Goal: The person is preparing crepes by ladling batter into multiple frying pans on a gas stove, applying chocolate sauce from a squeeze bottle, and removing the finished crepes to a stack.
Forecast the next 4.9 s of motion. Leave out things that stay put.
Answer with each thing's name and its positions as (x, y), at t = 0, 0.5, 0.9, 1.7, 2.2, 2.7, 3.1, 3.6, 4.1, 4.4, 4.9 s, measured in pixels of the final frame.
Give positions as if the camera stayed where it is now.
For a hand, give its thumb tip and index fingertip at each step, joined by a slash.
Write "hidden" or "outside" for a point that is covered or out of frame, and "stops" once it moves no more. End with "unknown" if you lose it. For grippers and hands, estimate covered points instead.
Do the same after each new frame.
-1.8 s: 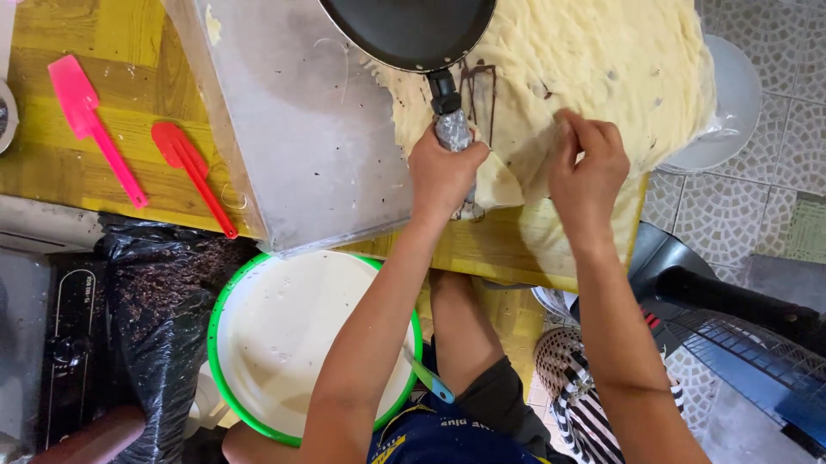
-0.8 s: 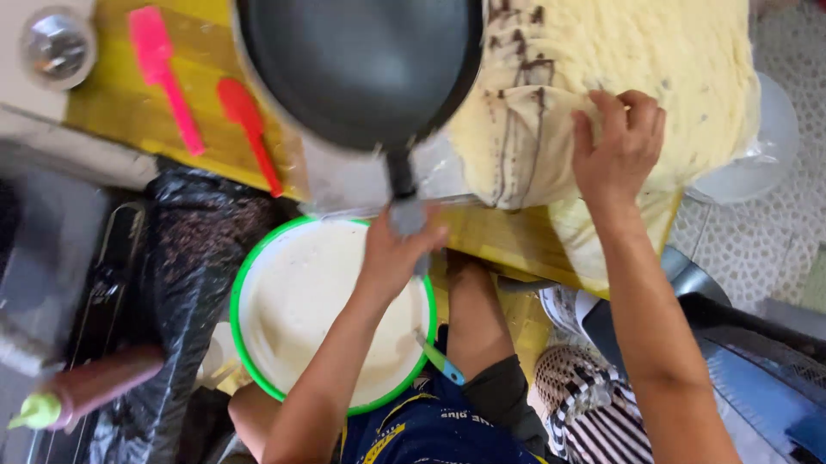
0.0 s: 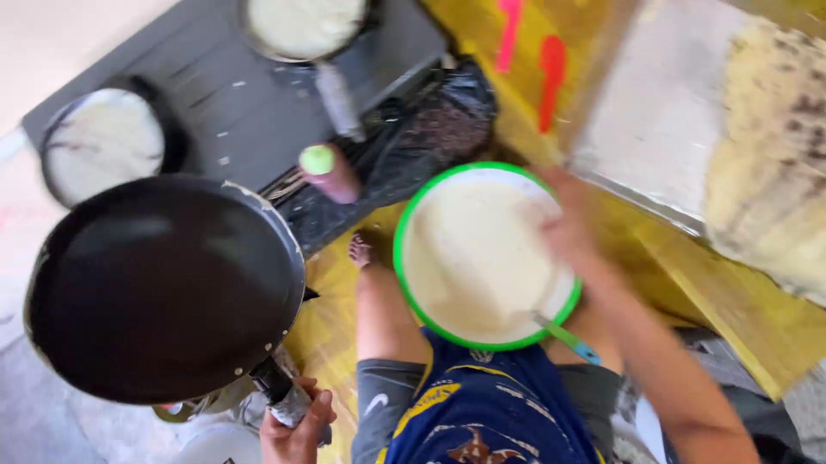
black frying pan with wrapped handle: (165, 290) (293, 284) (470, 264) (313, 225) (279, 237) (436, 248) (461, 223) (458, 216) (454, 203) (487, 196) (506, 256)
chocolate sauce squeeze bottle with green cap: (329, 173) (353, 188) (512, 254) (440, 184) (323, 169) stops
ladle with green handle: (560, 334) (560, 334) (560, 334) (560, 334) (558, 313) (557, 292) (584, 274) (525, 244) (522, 233) (522, 263) (543, 248)
left hand: (327, 393)/(317, 389) (332, 390)/(334, 411) (444, 350)/(439, 357) (356, 349)/(348, 368) (333, 359)/(330, 374) (409, 332)/(384, 345) (413, 297)/(387, 295) (425, 278)/(416, 297) (440, 301)/(443, 313) (465, 291)/(465, 306) (469, 321)/(452, 327)
right hand: (545, 209)/(562, 172) (336, 209)/(362, 156) (515, 292)/(516, 246) (420, 202)/(452, 153) (394, 223)/(401, 192) (580, 302)/(579, 306) (643, 307)/(650, 301) (596, 298)/(590, 277) (598, 294)/(586, 272) (595, 327)/(588, 308) (590, 307)/(599, 283)

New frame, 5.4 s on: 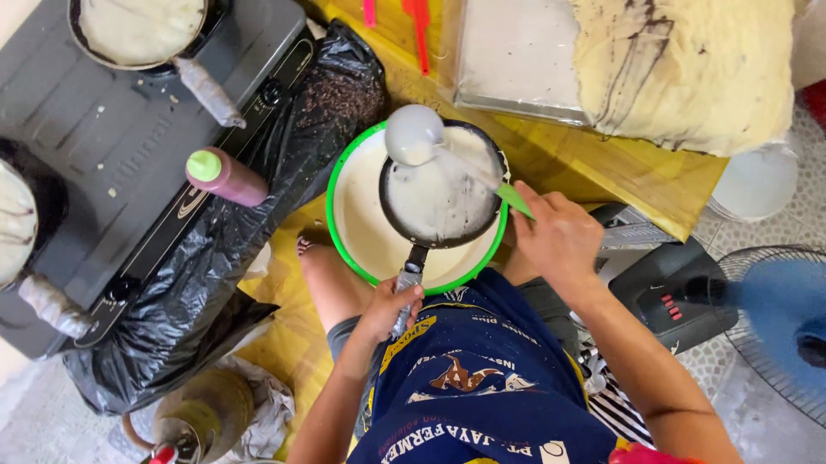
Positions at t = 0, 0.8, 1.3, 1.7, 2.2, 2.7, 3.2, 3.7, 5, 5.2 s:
black frying pan with wrapped handle: (443, 184) (391, 200) (400, 199) (412, 199) (383, 182) outside outside (151, 16) stops
black frying pan with wrapped handle: (139, 23) (139, 23) (139, 23) (139, 23) (139, 23) outside outside outside (126, 250) (170, 310)
ladle with green handle: (465, 165) (490, 180) (478, 239) (477, 256) (494, 264) stops
left hand: (423, 286)/(420, 292) (374, 276)/(362, 294) (365, 288)/(343, 298) (365, 277)/(350, 283) (392, 264)/(389, 278) (222, 65)/(241, 83) (186, 64)/(215, 73) (288, 188)/(334, 197) (272, 342)/(268, 344) (272, 390)/(277, 407)
right hand: (519, 210)/(521, 188) (534, 214)/(535, 193) (511, 257)/(512, 268) (492, 266)/(492, 262) (238, 89)/(252, 87) outside (630, 44)/(637, 40) (674, 17)/outside (269, 203)/(271, 145) (206, 204)/(224, 147)

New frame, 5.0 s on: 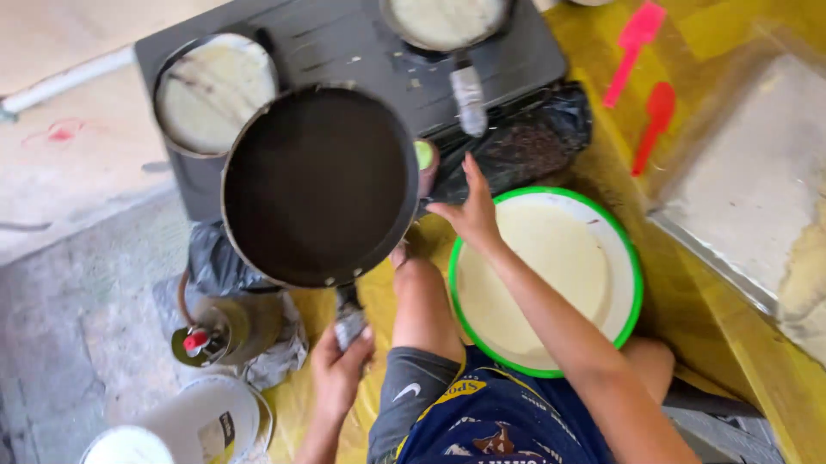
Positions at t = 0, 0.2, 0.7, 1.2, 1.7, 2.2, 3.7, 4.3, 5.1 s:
black frying pan with wrapped handle: (320, 186) (309, 248) (502, 276) (548, 279) (337, 227) (402, 237) (519, 225) (566, 212) (591, 278)
chocolate sauce squeeze bottle with green cap: (423, 164) (409, 159) (548, 290) (622, 366) (452, 187) (397, 172) stops
ladle with green handle: (587, 380) (587, 380) (587, 380) (587, 380) (587, 380) hidden (616, 262) (607, 295) (663, 303)
left hand: (376, 331)/(370, 330) (344, 368)/(338, 383) (465, 362)/(453, 374) (498, 359)/(482, 359) (366, 347)/(362, 365) (397, 361)/(388, 374) (471, 281)/(461, 304) (519, 302)/(511, 319) (511, 333)/(494, 342)
right hand: (434, 207)/(468, 160) (386, 178)/(430, 140) (548, 323)/(562, 278) (594, 372)/(621, 333) (434, 205)/(469, 164) (517, 300)/(527, 279) (677, 340)/(671, 310) (673, 380)/(666, 351) (692, 390)/(713, 366)

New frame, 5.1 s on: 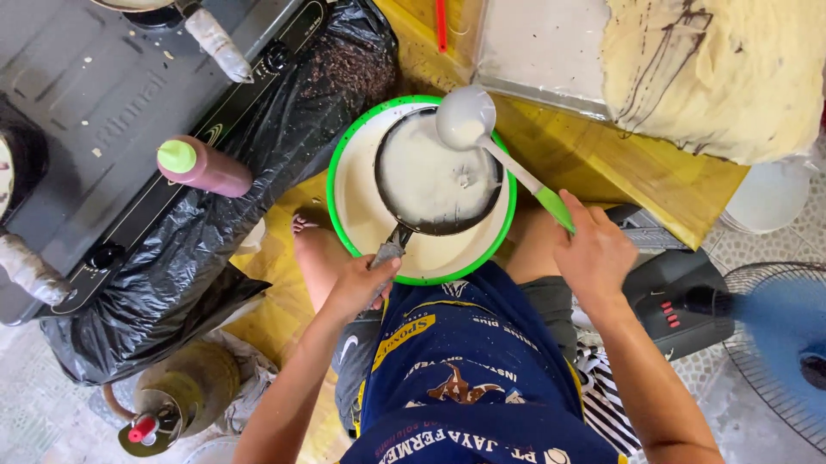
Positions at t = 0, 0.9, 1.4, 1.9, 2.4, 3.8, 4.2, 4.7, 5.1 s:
black frying pan with wrapped handle: (439, 171) (402, 184) (373, 162) (225, 112) outside hidden outside stops
black frying pan with wrapped handle: (4, 174) (4, 174) (4, 174) outside outside outside outside (153, 238) (212, 269)
chocolate sauce squeeze bottle with green cap: (204, 166) (204, 166) (204, 166) (204, 166) (204, 166) (204, 166) (204, 166) (204, 166) (222, 150)
ladle with green handle: (506, 161) (488, 235) (496, 236) (504, 237) (512, 239) stops
left hand: (399, 259)/(392, 275) (356, 258)/(341, 270) (381, 260)/(376, 265) (271, 248)/(285, 268) (28, 249)/(74, 250) (305, 297)/(295, 310) (380, 268)/(374, 260) (272, 309)/(266, 306) (274, 362)/(273, 372)
right hand: (560, 222)/(565, 193) (524, 249)/(510, 244) (390, 253)/(386, 243) outside (351, 125)/(318, 123) outside outside (280, 208)/(296, 215) (213, 179)/(233, 121)

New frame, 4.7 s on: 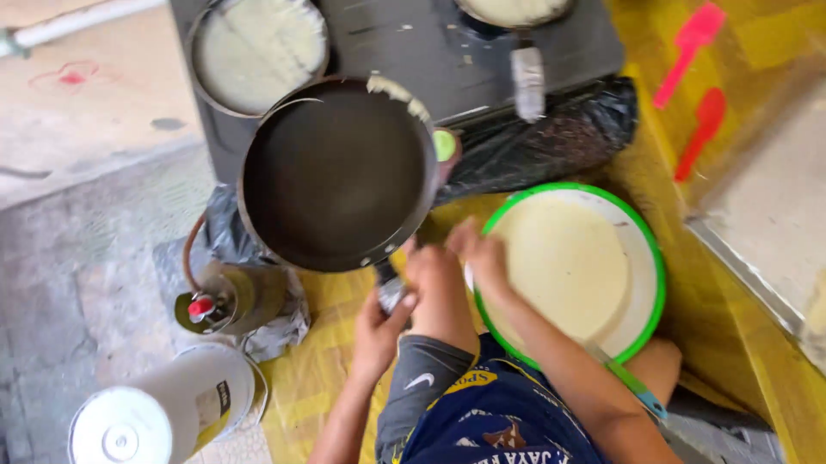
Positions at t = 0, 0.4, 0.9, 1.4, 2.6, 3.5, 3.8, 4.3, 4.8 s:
black frying pan with wrapped handle: (338, 174) (356, 225) (554, 280) (543, 250) (575, 222) outside outside (490, 225) (512, 241)
chocolate sauce squeeze bottle with green cap: (445, 152) (464, 154) (603, 286) (646, 291) (461, 136) stops
ladle with green handle: (625, 378) (625, 378) (625, 378) (625, 378) (625, 378) (625, 378) (625, 378) (625, 378) (601, 348)
red spatula: (701, 131) (701, 131) (701, 131) (701, 131) (801, 224) outside outside (667, 169) hidden
left hand: (415, 302)/(407, 294) (381, 343)/(371, 349) (508, 358)/(494, 365) (497, 341)/(477, 349) (547, 308)/(530, 311) outside outside (483, 336)/(465, 348) (489, 329)/(470, 344)
right hand: (466, 222)/(468, 233) (439, 170)/(485, 136) (601, 330)/(613, 291) (617, 307)/(643, 261) (749, 269)/(744, 253) outside outside (648, 209)/(651, 198) (610, 357)/(619, 352)

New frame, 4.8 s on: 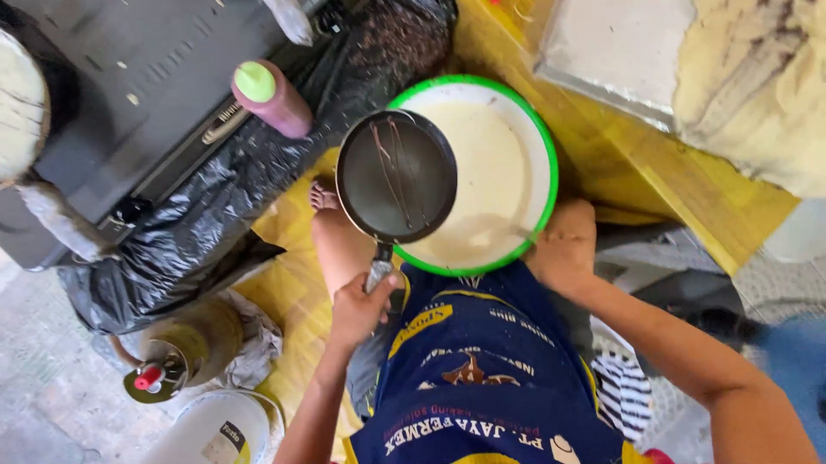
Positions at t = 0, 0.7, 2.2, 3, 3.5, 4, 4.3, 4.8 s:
black frying pan with wrapped handle: (396, 177) (426, 161) (489, 183) (523, 182) (460, 174) (455, 181) (448, 177) (419, 153)
ladle with green handle: (523, 235) (575, 197) (537, 182) (556, 173) (555, 210) (529, 247) (523, 244) (518, 237)
left hand: (396, 277)/(387, 300) (392, 245)/(365, 255) (455, 231)/(442, 254) (465, 265)/(455, 275) (404, 259)/(379, 256) (398, 262)/(374, 252) (388, 253)/(366, 243) (408, 243)/(403, 261)
right hand: (530, 239)/(538, 230) (647, 237)/(648, 214) (597, 241)/(599, 214) (607, 242)/(613, 213) (599, 256)/(605, 240) (548, 265)/(536, 252) (536, 264)/(538, 244) outside

